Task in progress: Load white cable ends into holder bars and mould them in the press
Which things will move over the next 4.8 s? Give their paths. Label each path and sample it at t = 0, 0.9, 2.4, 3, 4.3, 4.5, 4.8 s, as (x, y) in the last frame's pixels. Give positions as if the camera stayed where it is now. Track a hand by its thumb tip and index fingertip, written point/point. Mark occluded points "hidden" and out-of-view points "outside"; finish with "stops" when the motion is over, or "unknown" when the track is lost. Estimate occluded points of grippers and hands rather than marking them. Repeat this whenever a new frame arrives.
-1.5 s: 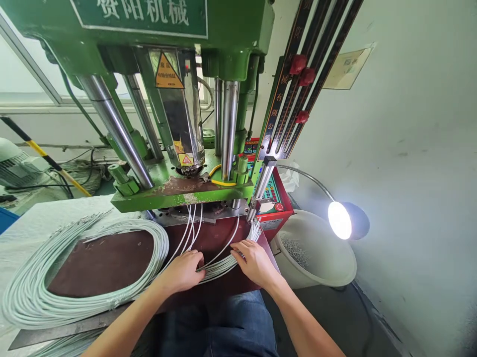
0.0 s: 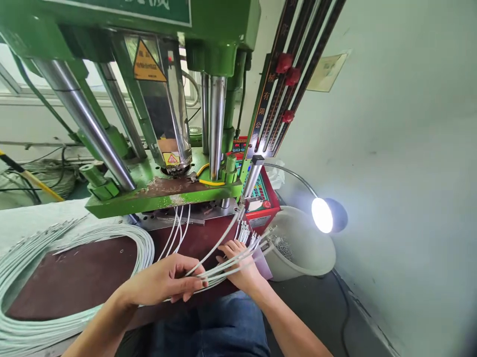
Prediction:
metal holder bar: (188, 220) (188, 220) hidden (252, 240) (240, 251) stops
bunch of white cables: (233, 263) (238, 280) (221, 288) (242, 289) (249, 297) (250, 297) (248, 293)
left hand: (210, 286)/(202, 295) (245, 279)/(246, 300) (226, 274)/(229, 273) (261, 274)/(255, 295) (262, 285)/(257, 294) (258, 286)/(255, 288) (259, 279)/(252, 292)
right hand: (220, 261)/(217, 255) (231, 258)/(219, 260) (187, 225)/(186, 223) (262, 255)/(252, 244) (253, 259)/(240, 246) stops

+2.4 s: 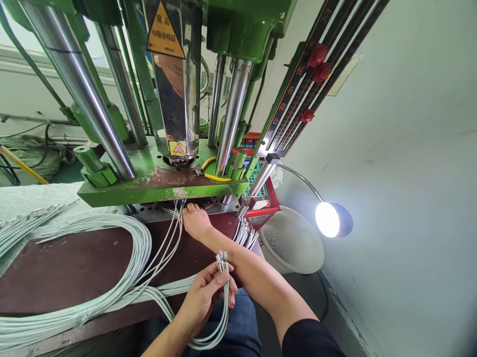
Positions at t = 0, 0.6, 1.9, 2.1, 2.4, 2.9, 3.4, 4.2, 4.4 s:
metal holder bar: hidden (260, 238) (254, 251) (254, 253) (252, 252) (255, 253) (253, 252) (260, 246) (260, 245)
bunch of white cables: (225, 288) (247, 289) (255, 299) (256, 299) (253, 294) (253, 293) (250, 292) (246, 286) (246, 285)
left hand: (231, 274)/(233, 272) (267, 276)/(259, 295) (268, 286)/(262, 295) (265, 287)/(260, 289) (265, 280)/(257, 293) (273, 283)/(258, 286) (268, 275)/(254, 283) (255, 266)/(245, 282) (252, 264)/(246, 278)
right hand: (187, 219)/(185, 217) (267, 256)/(255, 243) (258, 260)/(244, 245) (258, 260)/(244, 248) (257, 260)/(243, 248) (260, 262)/(244, 249) (258, 262)/(242, 248) (262, 252)/(250, 241) (262, 251)/(249, 241)

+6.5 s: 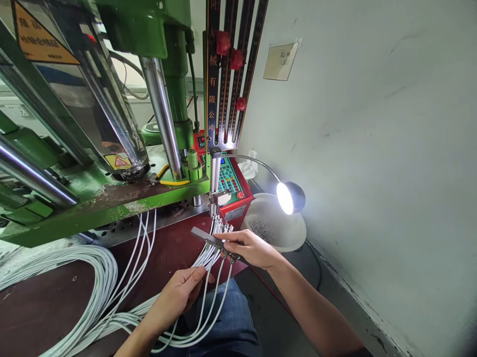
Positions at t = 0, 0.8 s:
left hand: (211, 270)/(212, 288) (207, 262)/(207, 279)

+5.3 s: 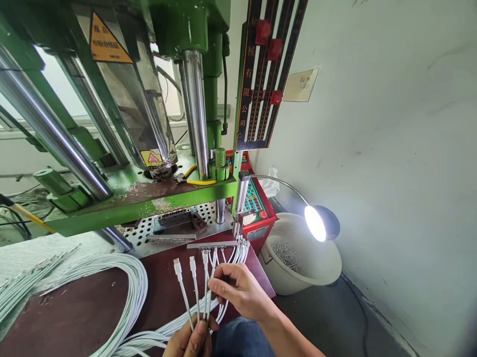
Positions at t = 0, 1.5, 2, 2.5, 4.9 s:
bunch of white cables: (222, 273) (222, 273) (222, 273) (212, 280) (180, 250)
bunch of white cables: (198, 297) (210, 296) (192, 296) (74, 280) (80, 265)
right hand: (205, 288)/(211, 298) (194, 290)/(189, 302) (203, 282)/(194, 297) (218, 255)/(217, 260) (181, 215)/(184, 212)

